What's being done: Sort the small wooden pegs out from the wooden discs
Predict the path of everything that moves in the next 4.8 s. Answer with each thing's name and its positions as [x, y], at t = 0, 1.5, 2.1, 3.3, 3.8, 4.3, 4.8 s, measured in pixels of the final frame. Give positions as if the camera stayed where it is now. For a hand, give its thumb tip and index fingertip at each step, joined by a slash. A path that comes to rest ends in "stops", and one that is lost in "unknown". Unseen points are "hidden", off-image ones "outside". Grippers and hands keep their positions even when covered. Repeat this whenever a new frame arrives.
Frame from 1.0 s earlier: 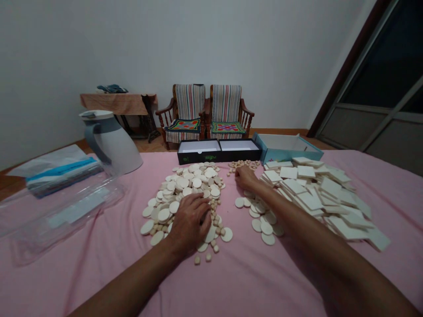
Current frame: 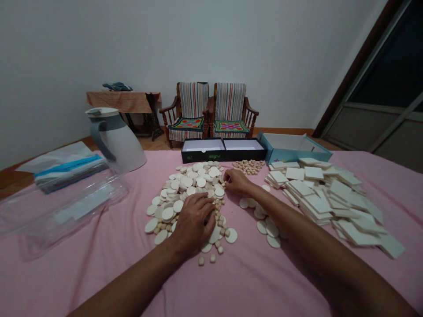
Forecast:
right hand: [229, 183]/[225, 182] [226, 186]/[221, 185] [231, 183]/[228, 181] [233, 231]/[228, 231] [238, 188]/[234, 186] [231, 201]/[228, 200] [232, 242]/[231, 228]

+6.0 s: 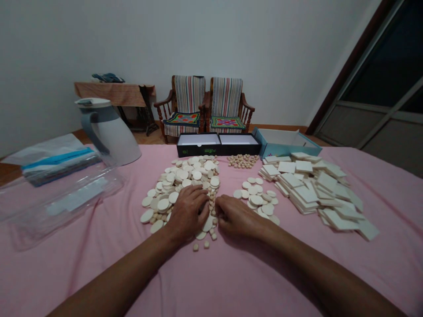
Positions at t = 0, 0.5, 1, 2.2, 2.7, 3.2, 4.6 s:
right hand: [225, 217]/[220, 214] [225, 203]/[219, 202] [227, 205]/[222, 204] [224, 209]/[218, 204] [226, 205]/[220, 203] [228, 207]/[219, 207] [228, 198]/[222, 196]

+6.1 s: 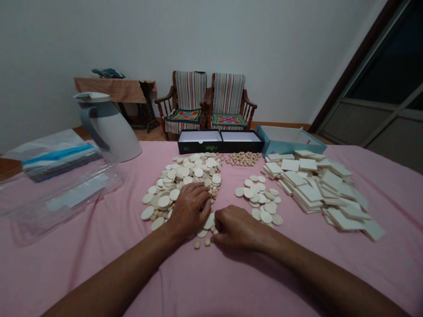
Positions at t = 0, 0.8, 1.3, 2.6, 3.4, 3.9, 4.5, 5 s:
round wooden disc: hidden hidden hidden [215, 214] [230, 199] [230, 199] [230, 199] hidden
round wooden disc: [209, 221] [209, 221] [209, 221] [209, 221] [213, 221] [212, 219] [247, 200] hidden
left hand: [208, 201]/[214, 199] [209, 200]/[214, 199] [208, 198]/[213, 197] [204, 194]/[207, 193] stops
right hand: [216, 238]/[221, 234] [216, 229]/[217, 227] [222, 211]/[223, 212] [220, 221]/[211, 213] [223, 226]/[214, 221] [224, 216]/[220, 211] [244, 203]/[239, 201] [238, 195]/[232, 197]

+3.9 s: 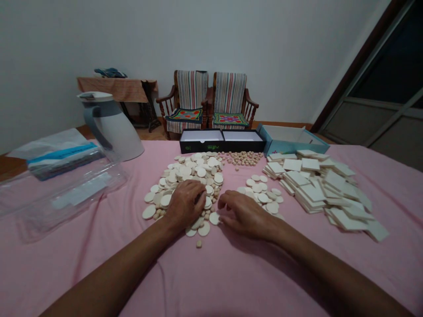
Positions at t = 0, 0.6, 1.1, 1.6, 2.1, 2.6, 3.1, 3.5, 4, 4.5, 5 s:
round wooden disc: [215, 218] [250, 199] hidden hidden hidden hidden hidden hidden hidden hidden hidden
left hand: [205, 193]/[208, 192] [205, 193]/[208, 193] [205, 193]/[208, 193] [204, 193]/[208, 194] [205, 192]/[208, 193] [204, 192]/[208, 193] [204, 193]/[207, 192] [204, 191]/[207, 190] [198, 180]/[201, 173] [208, 174]/[211, 170] [212, 171]/[213, 173]
right hand: [226, 215]/[222, 210] [247, 203]/[241, 201] [240, 195]/[235, 197] [223, 183]/[216, 180] [233, 195]/[228, 192] [235, 183]/[232, 181] [239, 170]/[236, 169] [241, 170]/[238, 172] [247, 194]/[241, 195] [251, 193]/[245, 193] [255, 190]/[249, 190]

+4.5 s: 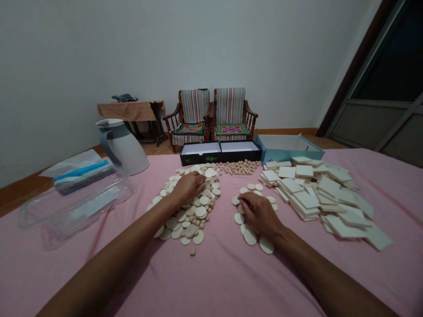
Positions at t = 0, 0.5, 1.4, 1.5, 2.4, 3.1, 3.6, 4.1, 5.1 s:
round wooden disc: hidden [221, 194] [221, 194] [221, 194] [221, 194] [221, 194] [221, 194] [221, 194] [251, 192]
small wooden peg: hidden [228, 221] [228, 221] hidden hidden [244, 166] hidden hidden hidden
small wooden peg: hidden hidden hidden hidden [219, 216] [219, 216] [228, 185] [235, 161] hidden
left hand: [204, 185]/[207, 181] [206, 182]/[208, 184] [225, 217]/[229, 219] [227, 224]/[230, 229] [208, 210]/[210, 212] [205, 218]/[206, 207] [201, 213]/[203, 208] stops
right hand: [243, 202]/[238, 202] [246, 199]/[241, 199] [248, 198]/[243, 197] [248, 198]/[243, 197] [229, 227]/[229, 232] [244, 168]/[241, 167] [209, 219]/[209, 221] [234, 164]/[231, 163] [246, 196]/[243, 192]

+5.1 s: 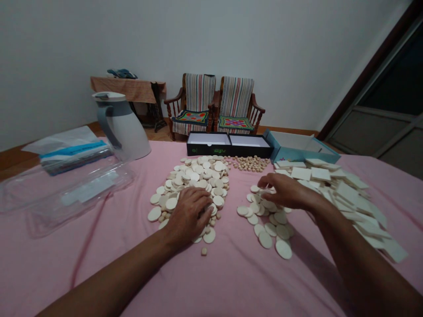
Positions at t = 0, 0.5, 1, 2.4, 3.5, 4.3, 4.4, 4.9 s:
right hand: [262, 194]/[257, 190] [229, 187]/[225, 186] [236, 184]/[230, 183] [230, 188]/[227, 181] [247, 188]/[242, 190] [242, 171]/[238, 170] [239, 173]/[235, 172] [229, 187]/[226, 186]

